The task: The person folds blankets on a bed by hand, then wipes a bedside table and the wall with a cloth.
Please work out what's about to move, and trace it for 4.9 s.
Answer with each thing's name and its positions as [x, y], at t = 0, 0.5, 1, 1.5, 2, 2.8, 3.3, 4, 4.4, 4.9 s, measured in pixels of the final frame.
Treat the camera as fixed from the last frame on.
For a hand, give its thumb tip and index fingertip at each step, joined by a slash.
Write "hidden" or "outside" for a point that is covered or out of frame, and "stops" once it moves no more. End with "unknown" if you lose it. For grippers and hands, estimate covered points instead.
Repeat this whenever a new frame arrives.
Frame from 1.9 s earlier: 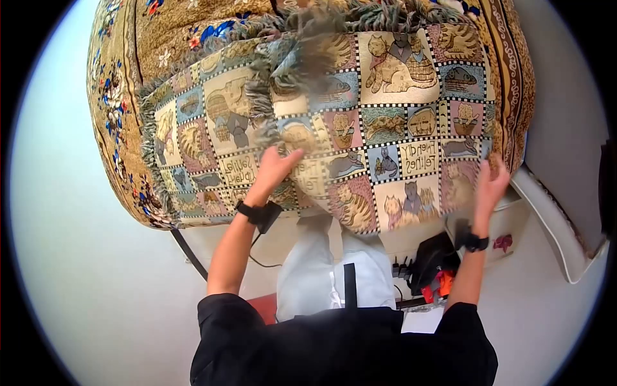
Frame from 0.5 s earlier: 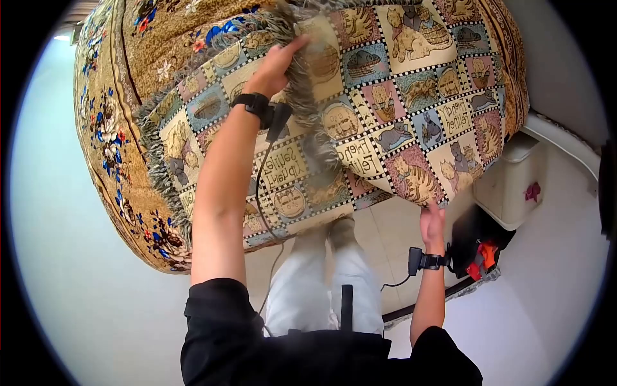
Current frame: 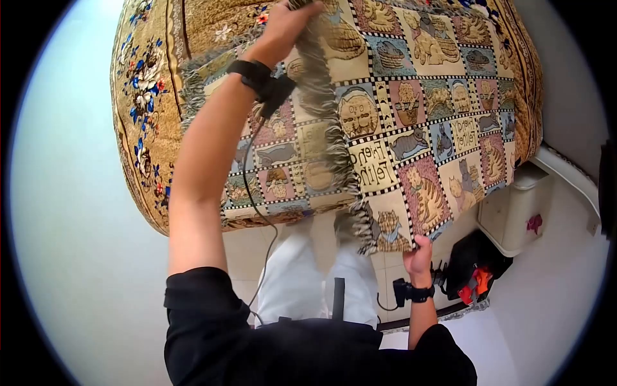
fringed cat-patterned blanket: [362, 121] [410, 105] [389, 82] [410, 97] [427, 100] [447, 95] [473, 91] [503, 96] [504, 99] [502, 101]
left hand: [316, 7]/[315, 8] outside/[235, 19] outside [286, 25]/[275, 26] [287, 31]/[272, 33] [409, 46]/[392, 16] [453, 11]/outside [476, 6]/[468, 4] [487, 36]/[475, 27] [542, 111]/[541, 95]
right hand: [418, 237]/[411, 223] [335, 234]/[321, 238] [345, 241]/[337, 239] [337, 225]/[326, 231] [335, 223]/[325, 240] [465, 136]/[482, 121] [529, 135]/[530, 139] [529, 133]/[527, 141] [534, 134]/[526, 135] [540, 169]/[535, 167]

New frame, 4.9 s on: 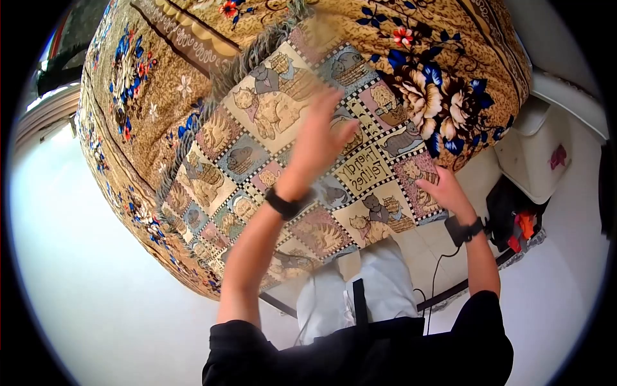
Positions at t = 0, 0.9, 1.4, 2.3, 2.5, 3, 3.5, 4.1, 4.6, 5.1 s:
fringed cat-patterned blanket: [294, 164] [218, 272] [218, 250] [226, 242] [233, 235] [226, 253] [263, 252] [251, 271] [209, 268] [218, 244]
left hand: [355, 124]/[342, 93] [212, 273]/[210, 269] [220, 270]/[220, 262] [228, 281]/[227, 279] [232, 274]/[232, 272] [229, 288]/[232, 279] [273, 303]/[275, 297] [247, 315]/[257, 306] [190, 282]/[197, 274] [208, 265]/[206, 255]
right hand: [419, 181]/[420, 170] [269, 329]/[257, 314] [258, 304]/[257, 299] [282, 256]/[294, 244] [289, 255]/[299, 245] [279, 284]/[283, 273] [335, 292]/[338, 282] [313, 314]/[319, 286] [237, 254]/[237, 241] [225, 229]/[238, 211]

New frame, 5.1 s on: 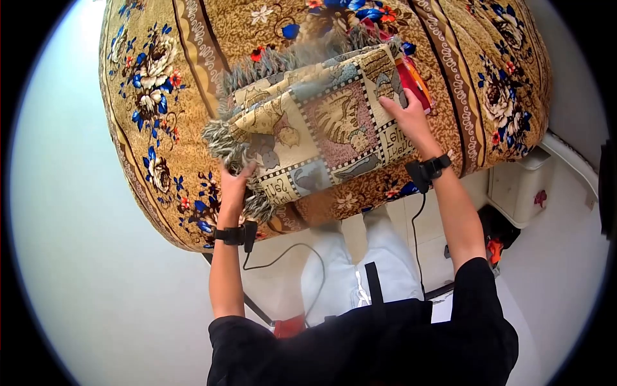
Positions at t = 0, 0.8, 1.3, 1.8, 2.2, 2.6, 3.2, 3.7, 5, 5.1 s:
fringed cat-patterned blanket: [313, 125] [332, 113] [358, 113] [377, 117] [376, 163] [350, 133] [330, 141] [337, 129] [318, 151] [286, 175]
left hand: [254, 162]/[232, 157] [319, 126]/[311, 90] [375, 88]/[362, 49] [364, 149]/[382, 135] [391, 248]/[405, 246] [372, 126]/[378, 113] [265, 130]/[275, 102] [290, 76]/[292, 70] [287, 192]/[299, 184] [287, 201]/[300, 192]
right hand: [383, 97]/[393, 91] [403, 96]/[399, 98] [401, 150]/[396, 128] [404, 177]/[400, 150] [404, 188]/[393, 170] [381, 196]/[378, 175] [389, 183]/[382, 172] [402, 111]/[398, 128] [350, 219]/[344, 175] [302, 285]/[280, 221]

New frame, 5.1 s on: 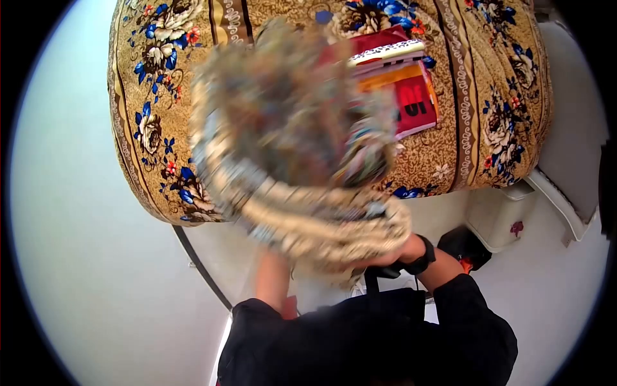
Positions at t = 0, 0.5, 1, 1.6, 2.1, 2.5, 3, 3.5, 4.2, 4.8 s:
fringed cat-patterned blanket: [299, 154] [216, 163] [225, 154] stops
red, orange and lilac lettered blanket: [395, 87] [395, 87] [395, 87] [363, 95] [449, 129] [455, 133] [442, 129] [445, 146] [231, 198] [218, 158]
left hand: [283, 183]/[297, 176] [194, 204]/[203, 190] [259, 211]/[267, 210] [359, 104]/[354, 81] [389, 99]/[388, 74] [406, 81]/[395, 72] [386, 102]/[379, 105] [403, 153]/[398, 150] [179, 226]/[183, 214] [162, 188]/[165, 188]
right hand: [331, 268]/[315, 197] [262, 131]/[259, 127] [320, 102]/[323, 94] [426, 114]/[423, 112] [502, 165]/[502, 160] [506, 149]/[513, 146] [465, 93]/[472, 80] [489, 136]/[488, 129] [311, 167]/[309, 154] [293, 127]/[303, 123]

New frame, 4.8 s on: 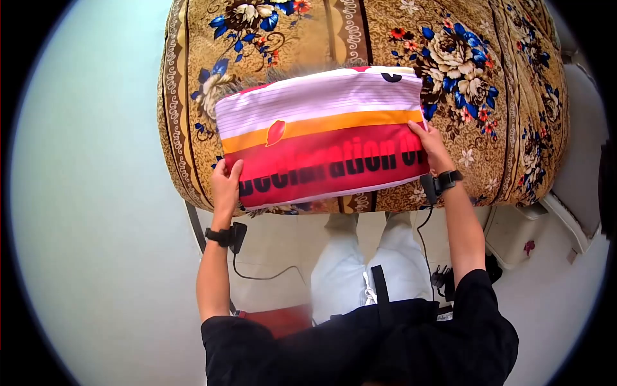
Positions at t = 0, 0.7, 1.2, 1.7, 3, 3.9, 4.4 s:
fringed cat-patterned blanket: [294, 77] [294, 80] [354, 102] [527, 118] hidden [545, 137] [545, 137]
red, orange and lilac lettered blanket: [323, 137] [316, 136] [365, 159] [529, 154] [568, 142] stops
left hand: [238, 159]/[238, 162] [231, 158]/[234, 155] [247, 197]/[250, 188] [494, 114]/[476, 104] [513, 155]/[516, 139] [468, 210]/[480, 193] [508, 232]/[505, 229]
right hand: [411, 123]/[412, 122] [396, 128]/[390, 132] [430, 163]/[423, 159] [524, 201]/[519, 192] [532, 148]/[527, 144] [475, 249]/[476, 247] [512, 261]/[510, 260]

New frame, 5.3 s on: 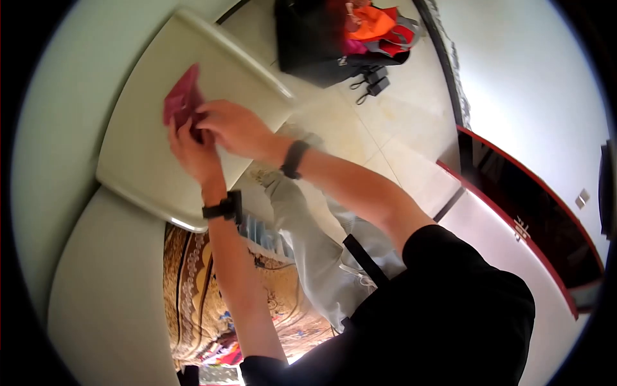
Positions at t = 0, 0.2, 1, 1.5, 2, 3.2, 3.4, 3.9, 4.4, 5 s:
pink cleaning cloth: [185, 101] [186, 107] [189, 112] [207, 160] [202, 70] hidden hidden hidden hidden hidden
left hand: [203, 128]/[189, 118] [200, 125]/[190, 119] [192, 122]/[171, 104] [208, 171]/[187, 157] [198, 72]/[186, 60] unknown
right hand: [215, 134]/[203, 127] [203, 122]/[187, 109] [190, 109]/[184, 100] [202, 159]/[195, 150] [200, 68]/[190, 60] unknown

